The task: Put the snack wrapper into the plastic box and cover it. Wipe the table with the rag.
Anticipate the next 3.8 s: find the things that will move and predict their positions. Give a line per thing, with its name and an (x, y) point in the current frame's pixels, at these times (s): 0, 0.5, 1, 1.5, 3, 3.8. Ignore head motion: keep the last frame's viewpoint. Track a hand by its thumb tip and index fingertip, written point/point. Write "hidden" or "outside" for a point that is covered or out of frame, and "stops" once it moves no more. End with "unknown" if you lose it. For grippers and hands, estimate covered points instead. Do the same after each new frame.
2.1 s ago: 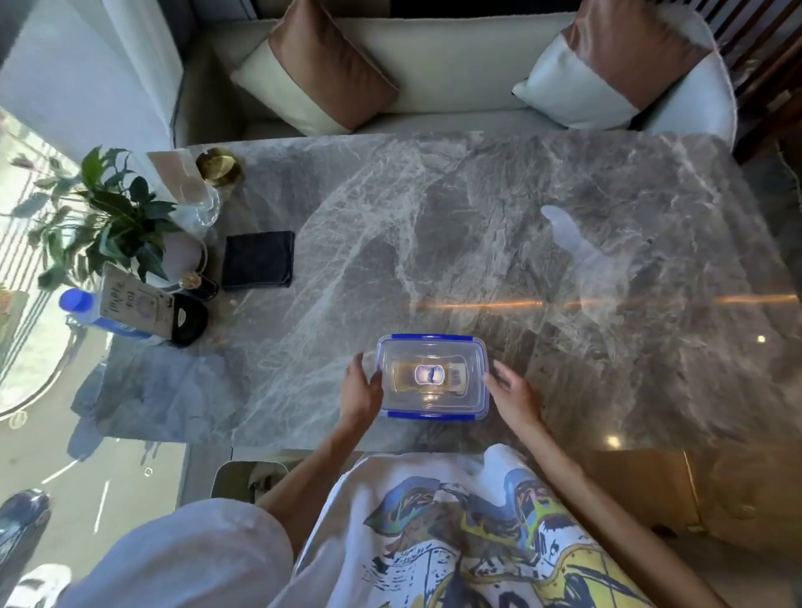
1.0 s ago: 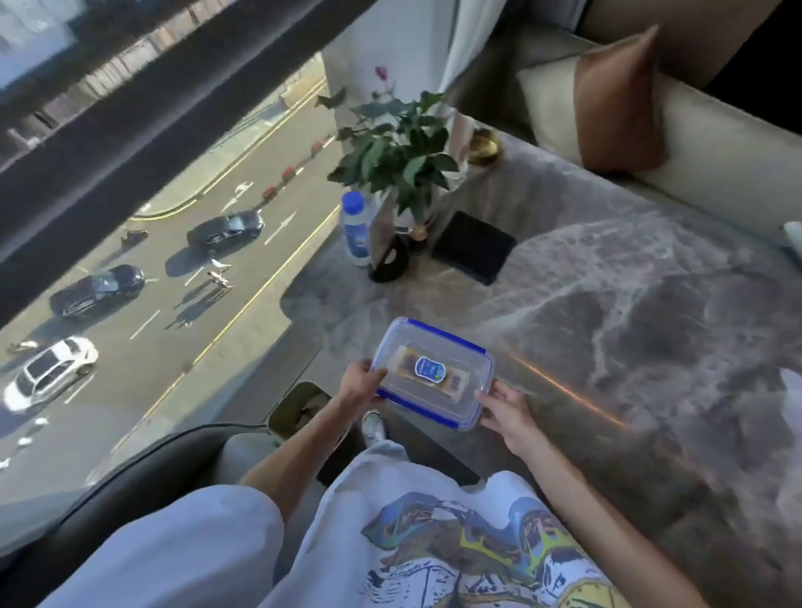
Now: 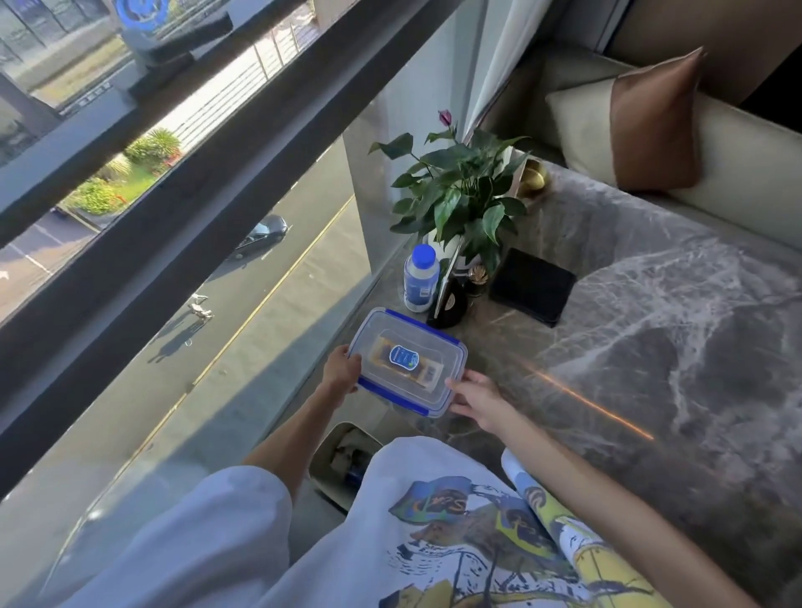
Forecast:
left hand: (358, 354)/(356, 350) (415, 385)/(392, 339) (412, 382)/(394, 338) (412, 384)/(393, 339) (528, 390)/(508, 370) (525, 274)/(508, 262)
right hand: (445, 382)/(455, 372) (436, 389)/(443, 346) (436, 390)/(445, 346) (436, 390)/(445, 345) (602, 406)/(603, 385) (535, 311)/(542, 294)

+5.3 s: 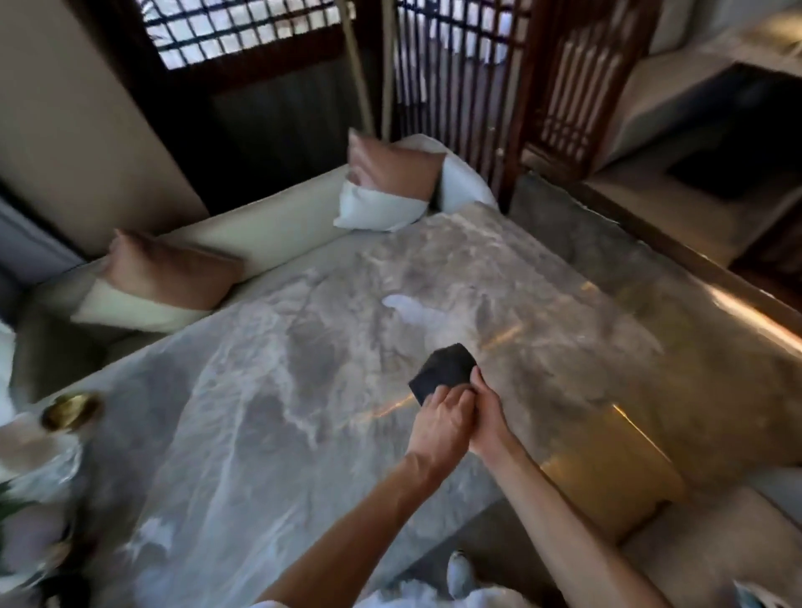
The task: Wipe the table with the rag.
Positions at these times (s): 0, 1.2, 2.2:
dark folded rag: (444, 375) (465, 293) (382, 296)
left hand: (464, 418)/(472, 408) (397, 378)/(369, 387) (399, 394)/(369, 392)
right hand: (474, 368)/(439, 387) (468, 273)/(460, 282) (390, 286)/(378, 292)

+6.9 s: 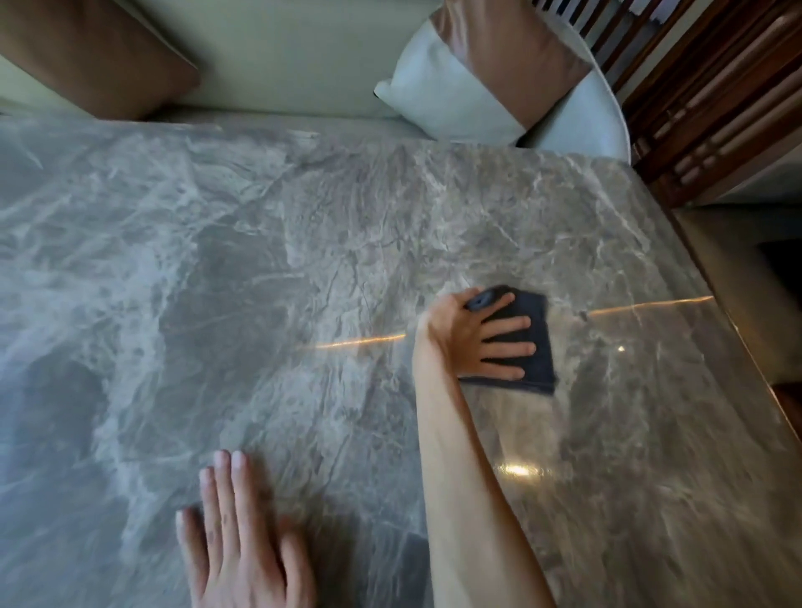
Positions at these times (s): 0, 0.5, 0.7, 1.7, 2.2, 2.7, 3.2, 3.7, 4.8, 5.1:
dark folded rag: hidden (382, 350) (495, 554) (476, 442) (471, 411) (467, 382) (441, 535) (389, 323) (446, 280) (547, 547)

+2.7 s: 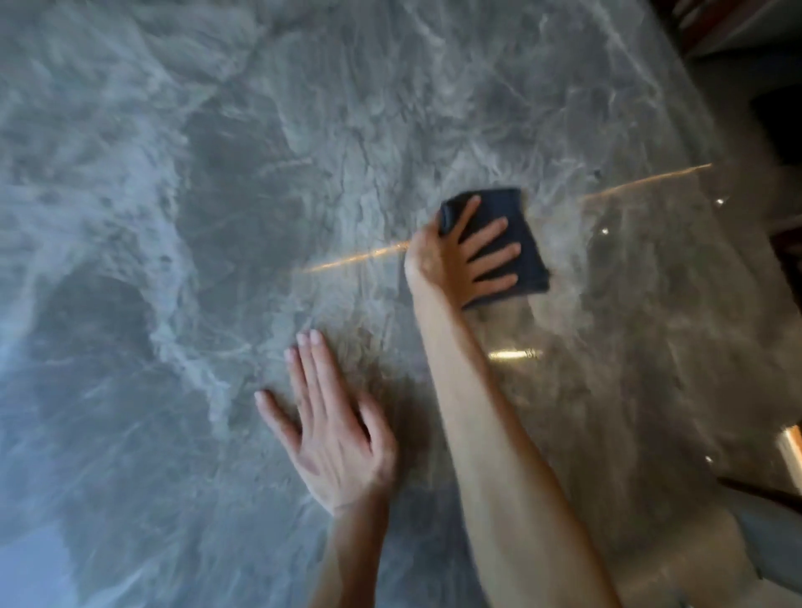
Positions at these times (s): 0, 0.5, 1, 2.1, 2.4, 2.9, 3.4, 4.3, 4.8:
dark folded rag: (493, 246) (481, 383) (404, 197) (456, 143) (570, 373) (433, 508) outside hidden outside
left hand: (357, 397)/(303, 342) (345, 376)/(293, 325) (350, 377)/(293, 334) (359, 389)/(297, 339) (355, 390)/(292, 341) (349, 383)/(274, 343) unknown
right hand: (433, 222)/(473, 206) (557, 416)/(472, 421) (416, 263)/(379, 219) (433, 183)/(433, 129) (609, 430)/(554, 396) (473, 587)/(413, 557) outside unknown

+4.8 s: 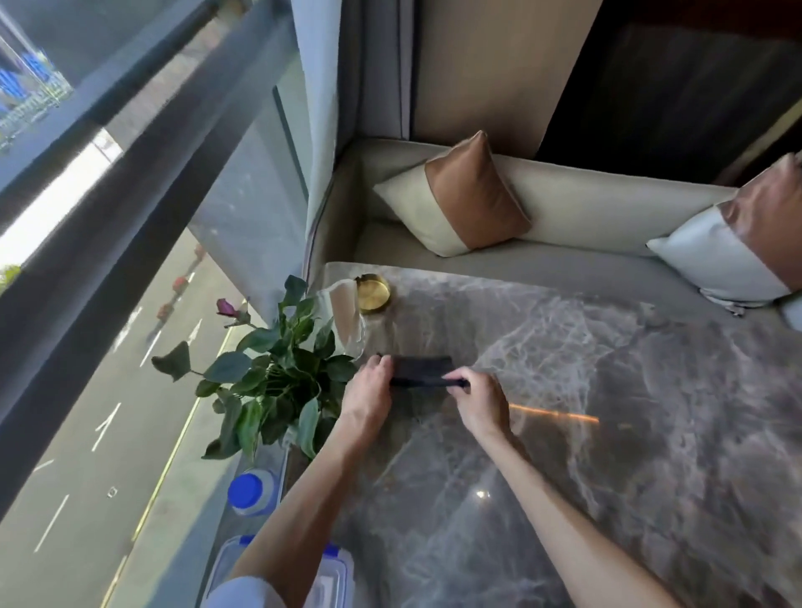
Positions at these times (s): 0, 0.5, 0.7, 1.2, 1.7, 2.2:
dark folded rag: (422, 374) (415, 431) (414, 443) (411, 462) stops
left hand: (383, 379)/(388, 372) (385, 464)/(392, 450) (383, 478)/(388, 466) (393, 501)/(391, 477) (395, 492)/(408, 449) (388, 526)/(398, 483)
right hand: (450, 390)/(445, 381) (452, 472)/(441, 463) (449, 490)/(438, 476) (428, 511)/(431, 483) (427, 506)/(428, 462) (444, 536)/(439, 496)

